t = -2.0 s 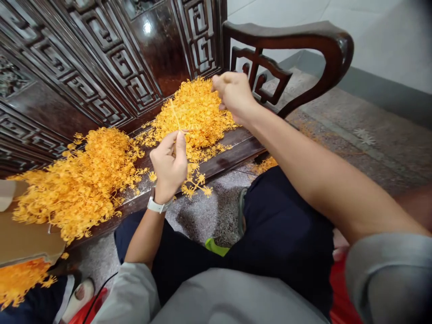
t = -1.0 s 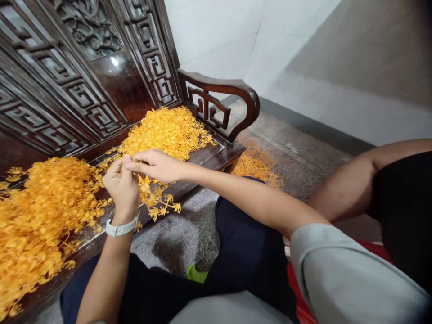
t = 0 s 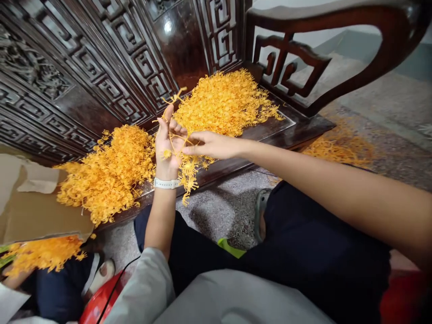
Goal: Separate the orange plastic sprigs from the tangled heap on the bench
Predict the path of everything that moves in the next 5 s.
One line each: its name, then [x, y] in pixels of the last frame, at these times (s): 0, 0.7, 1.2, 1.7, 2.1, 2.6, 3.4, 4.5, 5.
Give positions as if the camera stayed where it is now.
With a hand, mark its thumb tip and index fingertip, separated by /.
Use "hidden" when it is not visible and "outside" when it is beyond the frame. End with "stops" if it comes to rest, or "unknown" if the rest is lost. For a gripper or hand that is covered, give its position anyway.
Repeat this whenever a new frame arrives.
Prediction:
orange plastic sprig: [182, 157] [187, 142] [174, 109] [169, 131] [165, 129] [174, 134] [177, 140] hidden hidden
left hand: [160, 115]/[174, 111] [162, 111]/[174, 128] [173, 116]/[175, 134] [186, 130]/[173, 143] [178, 126]/[162, 144] [171, 131]/[160, 149] [158, 139]/[155, 155] [120, 146]/[125, 158] [157, 129]/[166, 135]
right hand: [182, 149]/[190, 151] [197, 149]/[204, 147] [199, 133]/[205, 129] [203, 138]/[208, 126] [190, 119]/[208, 122] [189, 125]/[212, 128] [198, 129]/[221, 126] [248, 97]/[258, 97] [213, 115]/[219, 103]

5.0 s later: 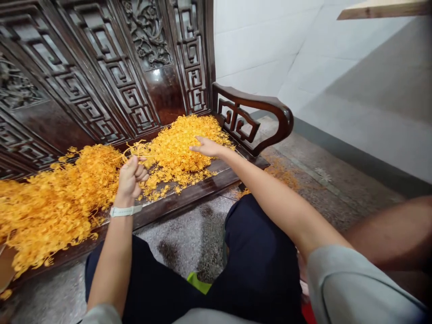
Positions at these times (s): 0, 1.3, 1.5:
orange plastic sprig: [138, 160] [172, 162] [179, 150]
left hand: [137, 155]/[144, 160] [170, 162]/[177, 166] [172, 159]/[174, 169]
right hand: [187, 147]/[194, 138] [172, 135]/[180, 136] [184, 131]/[189, 129]

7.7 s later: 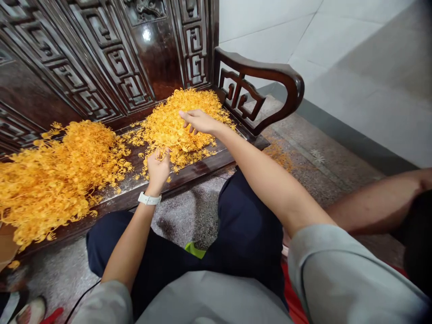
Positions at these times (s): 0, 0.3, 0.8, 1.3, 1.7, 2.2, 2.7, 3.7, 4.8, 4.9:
orange plastic sprig: [165, 151] [171, 146] [172, 164] [171, 166] [139, 154] [149, 153] [159, 175] [171, 187] [147, 152] [154, 148]
bunch of thin orange plastic stems: hidden hidden hidden hidden hidden hidden hidden [240, 156] [245, 196] hidden
left hand: [169, 148]/[169, 156] [171, 149]/[172, 155] [175, 142]/[172, 150] [163, 140]/[160, 151] [134, 135]/[136, 144] [146, 137]/[150, 140] [166, 147]/[164, 153] [176, 153]/[182, 156] [154, 143]/[155, 148] [150, 132]/[161, 142]
right hand: [176, 112]/[181, 124] [173, 125]/[178, 128] [187, 117]/[188, 112] [165, 151]/[168, 154] [161, 148]/[159, 139] unknown

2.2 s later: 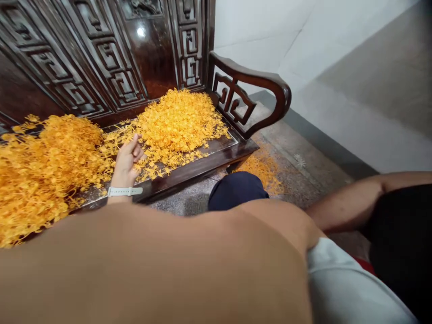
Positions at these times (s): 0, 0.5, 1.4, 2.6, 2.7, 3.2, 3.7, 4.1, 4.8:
orange plastic sprig: [140, 155] [150, 178] [163, 191] [139, 153] [146, 150] [201, 115] [182, 139] [211, 137] [209, 126]
bunch of thin orange plastic stems: hidden hidden [233, 161] [236, 201] hidden hidden hidden hidden hidden
left hand: [138, 138]/[142, 141] [159, 149]/[156, 155] [169, 156]/[175, 159] [146, 145]/[147, 150] [143, 133]/[154, 143] [206, 105]/[200, 121] [178, 126]/[179, 128] [189, 138]/[176, 130] [195, 124]/[183, 136]

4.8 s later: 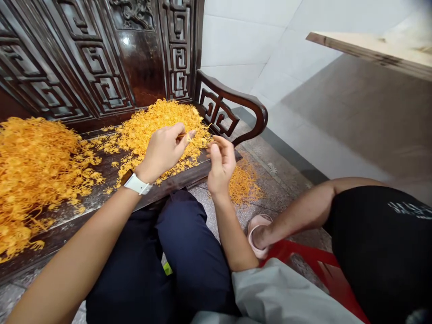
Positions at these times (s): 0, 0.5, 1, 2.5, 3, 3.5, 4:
orange plastic sprig: [208, 137] [195, 158] [205, 156] hidden hidden hidden hidden
orange plastic sprig: hidden hidden hidden [134, 110] [173, 126] [182, 137] [244, 180]
left hand: [194, 134]/[181, 145] [185, 133]/[181, 142] [194, 128]/[191, 132] [146, 113]/[155, 118] [166, 113]/[169, 122] [169, 128]/[165, 128] [168, 128]/[160, 132]
right hand: [215, 146]/[214, 139] [199, 146]/[204, 152] [219, 139]/[211, 149] [201, 124]/[207, 114] [190, 113]/[184, 119] [214, 123]/[201, 134] [265, 171]/[249, 170]

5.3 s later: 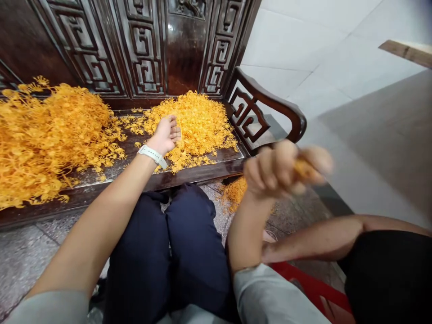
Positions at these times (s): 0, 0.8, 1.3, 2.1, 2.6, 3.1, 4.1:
orange plastic sprig: hidden [191, 129] [183, 141] [199, 138] [191, 142] [188, 138] [145, 101]
left hand: [177, 115]/[169, 125] [190, 102]/[195, 116] [185, 120]/[176, 118] [206, 115]/[194, 117] [182, 118]/[177, 118] [192, 114]/[187, 116] [152, 109]/[147, 116]
right hand: [215, 140]/[210, 134] [188, 151]/[188, 144] [185, 151]/[184, 148] [201, 139]/[198, 147] [204, 152]/[198, 156] [195, 177]/[196, 183] [217, 140]/[223, 129]

